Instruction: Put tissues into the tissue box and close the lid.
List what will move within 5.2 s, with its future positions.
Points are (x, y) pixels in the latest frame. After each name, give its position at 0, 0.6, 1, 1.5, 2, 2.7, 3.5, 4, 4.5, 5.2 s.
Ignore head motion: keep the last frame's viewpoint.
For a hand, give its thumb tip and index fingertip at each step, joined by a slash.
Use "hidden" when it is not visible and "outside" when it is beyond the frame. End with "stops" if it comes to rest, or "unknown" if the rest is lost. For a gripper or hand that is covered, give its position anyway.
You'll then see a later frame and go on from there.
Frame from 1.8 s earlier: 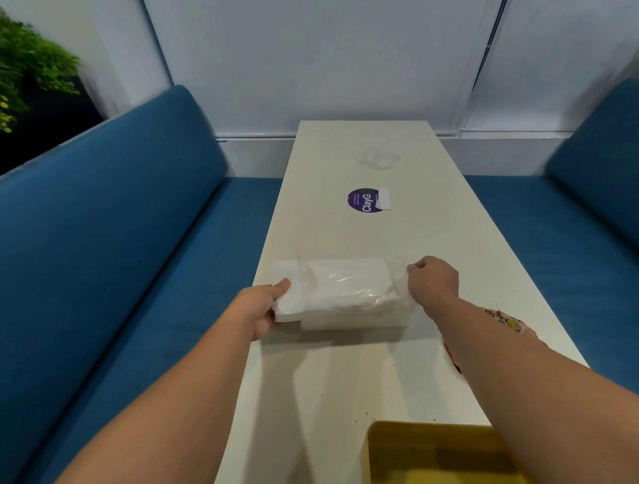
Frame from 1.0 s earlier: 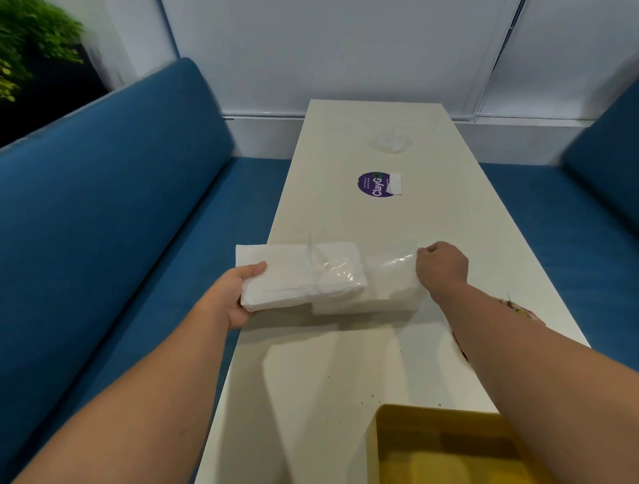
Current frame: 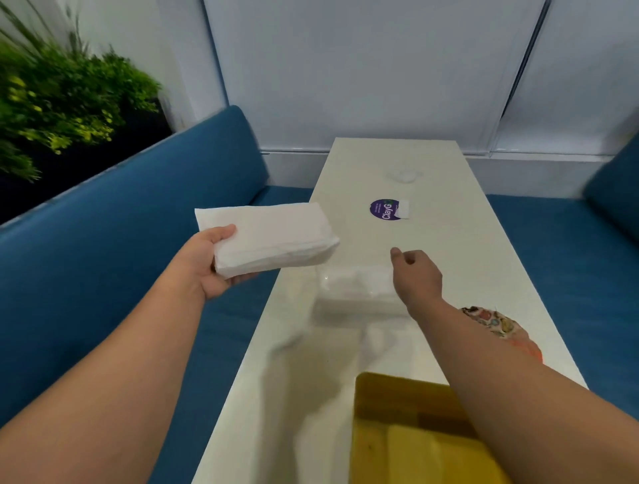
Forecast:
white tissue stack: (270, 237) (416, 269) (450, 372) (444, 425) (443, 451) (438, 460) (414, 441) (419, 439) stops
left hand: (237, 231)/(242, 231) (369, 255)/(364, 260) (395, 344)/(383, 343) (402, 392)/(372, 387) (395, 409)/(381, 407) (401, 404)/(388, 381) (409, 479)/(411, 421) (342, 324)/(333, 333) (310, 284)/(305, 300) (348, 279)/(330, 292)
right hand: (396, 247)/(399, 257) (496, 272)/(425, 270) (498, 369)/(485, 357) (476, 420)/(488, 400) (477, 432)/(489, 431) (453, 424)/(462, 381) outside/(434, 429) (430, 300)/(430, 308) (415, 261)/(422, 280) (418, 270)/(415, 294)

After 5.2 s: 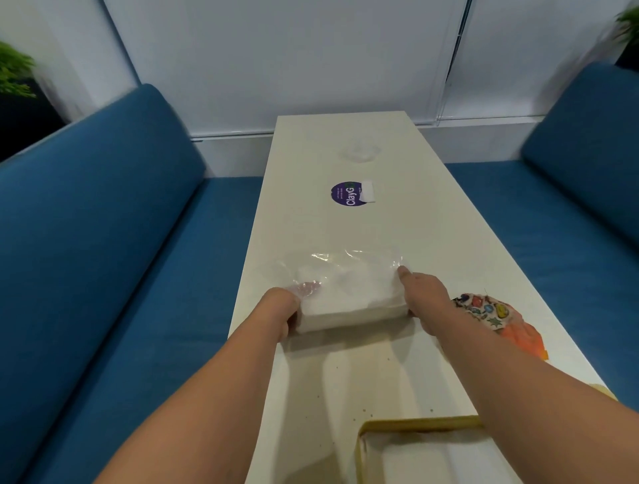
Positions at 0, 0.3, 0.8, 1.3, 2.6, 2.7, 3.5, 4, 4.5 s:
white tissue stack: (349, 297) (343, 302) (338, 304) (339, 303) (342, 308) (337, 308) (290, 329) (257, 353) (236, 363)
clear plastic wrapper: (344, 287) (339, 294) (332, 295) (335, 296) (340, 299) (340, 298) (344, 310) (358, 311) (367, 319)
left hand: (323, 289)/(305, 309) (307, 304)/(303, 306) (309, 307)/(303, 306) (310, 291)/(293, 300) (344, 282)/(294, 302) (350, 286)/(289, 301) (283, 316)/(218, 311) (245, 347)/(174, 342) (217, 360)/(157, 359)
right hand: (401, 265)/(400, 292) (406, 265)/(400, 291) (394, 266)/(387, 290) (396, 266)/(392, 293) (382, 271)/(391, 294) (381, 272)/(388, 294) (400, 265)/(404, 292) (403, 263)/(423, 248) (340, 312)/(342, 292)

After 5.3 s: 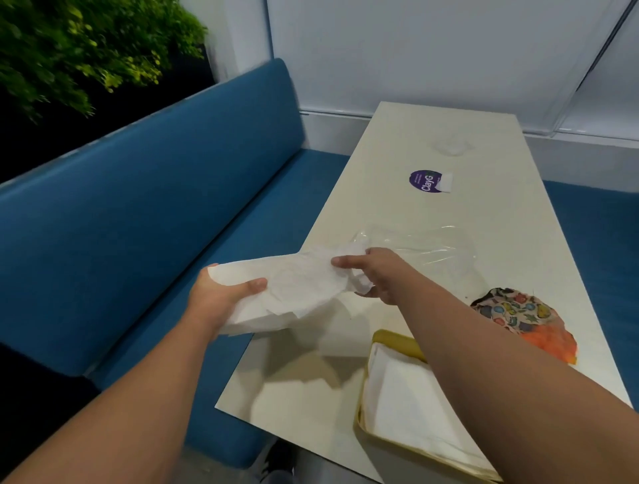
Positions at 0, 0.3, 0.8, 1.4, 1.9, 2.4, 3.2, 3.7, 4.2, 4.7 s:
white tissue stack: (283, 291) (309, 276) (457, 300) outside (487, 405) (462, 415) (466, 428) (451, 437) stops
loose crumpled white tissue: (321, 273) (343, 253) (529, 160) outside (480, 284) (460, 317) (469, 342) (465, 343) (479, 341) (480, 353)
yellow tissue box: (414, 419) (414, 419) (414, 419) (414, 419) (414, 419) (414, 419) (429, 449) (434, 456) stops
left hand: (267, 281)/(236, 268) (292, 258)/(265, 249) (410, 240)/(367, 257) (530, 248)/(515, 279) (468, 338)/(400, 332) (445, 347)/(394, 327) (405, 353)/(394, 352) (409, 336)/(409, 294) (406, 319)/(407, 298) (438, 339)/(389, 319)
right hand: (330, 262)/(346, 263) (367, 243)/(377, 242) (582, 173)/(572, 176) outside (527, 298)/(528, 301) (508, 324)/(499, 316) (506, 345)/(504, 343) (505, 347)/(502, 337) (535, 369)/(523, 342) (542, 371)/(534, 340)

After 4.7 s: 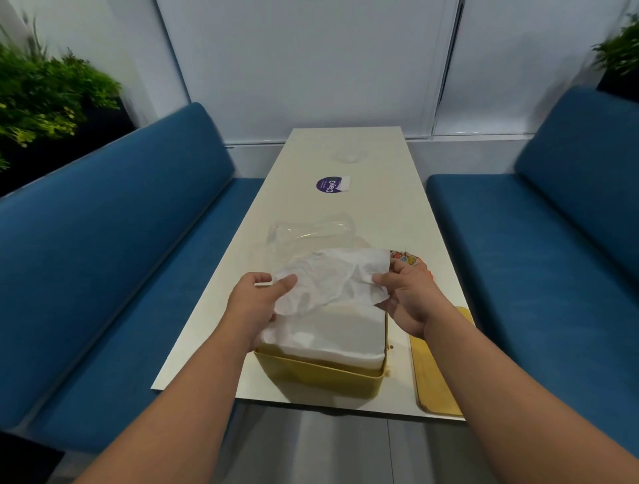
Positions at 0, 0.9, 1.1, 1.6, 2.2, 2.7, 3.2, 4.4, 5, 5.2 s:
loose crumpled white tissue: (332, 279) (320, 273) (315, 285) (322, 296) (321, 323) (323, 322) (323, 323) (324, 317) (329, 316) (338, 318)
left hand: (296, 273)/(274, 274) (277, 262)/(283, 263) (258, 257)/(269, 267) (283, 278)/(276, 262) (278, 305)/(275, 287) (283, 306)/(279, 272) (311, 326)/(310, 323) (297, 295)/(295, 305) (309, 306)/(315, 300) (321, 319)/(326, 307)
right hand: (370, 281)/(365, 263) (363, 276)/(362, 262) (366, 289)/(366, 277) (364, 296)/(364, 287) (377, 322)/(376, 298) (367, 327)/(379, 285) (351, 322)/(346, 319) (355, 309)/(353, 305) (361, 307)/(353, 300) (399, 283)/(400, 290)

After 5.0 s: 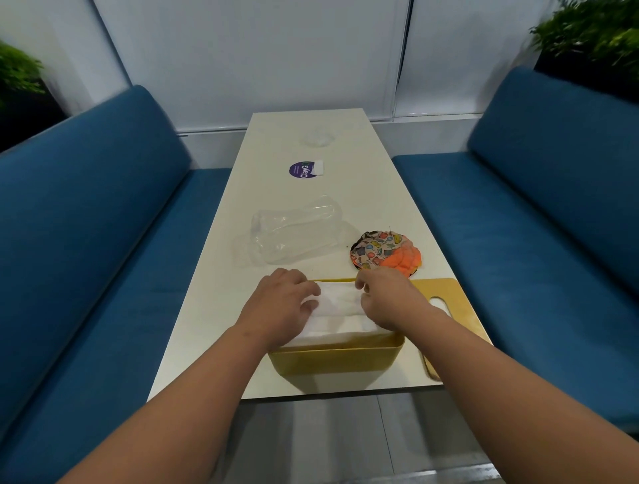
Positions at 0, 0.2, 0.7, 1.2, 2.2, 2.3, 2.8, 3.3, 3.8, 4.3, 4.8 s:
slotted wooden lid: (448, 317) (448, 317) (455, 320) (389, 247) (327, 312) (328, 312) (335, 314) stops
left hand: (315, 295)/(319, 288) (330, 306)/(331, 294) (328, 325)/(323, 297) (318, 317)/(313, 293) (324, 287)/(323, 277) (324, 287)/(323, 278) (327, 299)/(326, 290) (331, 294)/(331, 297) (310, 293)/(314, 296) (311, 303)/(313, 304) (309, 284)/(313, 288)
right hand: (365, 289)/(355, 283) (401, 262)/(401, 268) (415, 331)/(437, 333) (384, 294)/(385, 259) (338, 344)/(327, 312) (339, 344)/(329, 314) (339, 306)/(340, 288) (339, 306)/(340, 296) (344, 297)/(343, 296) (355, 296)/(354, 298) (353, 295)/(352, 299)

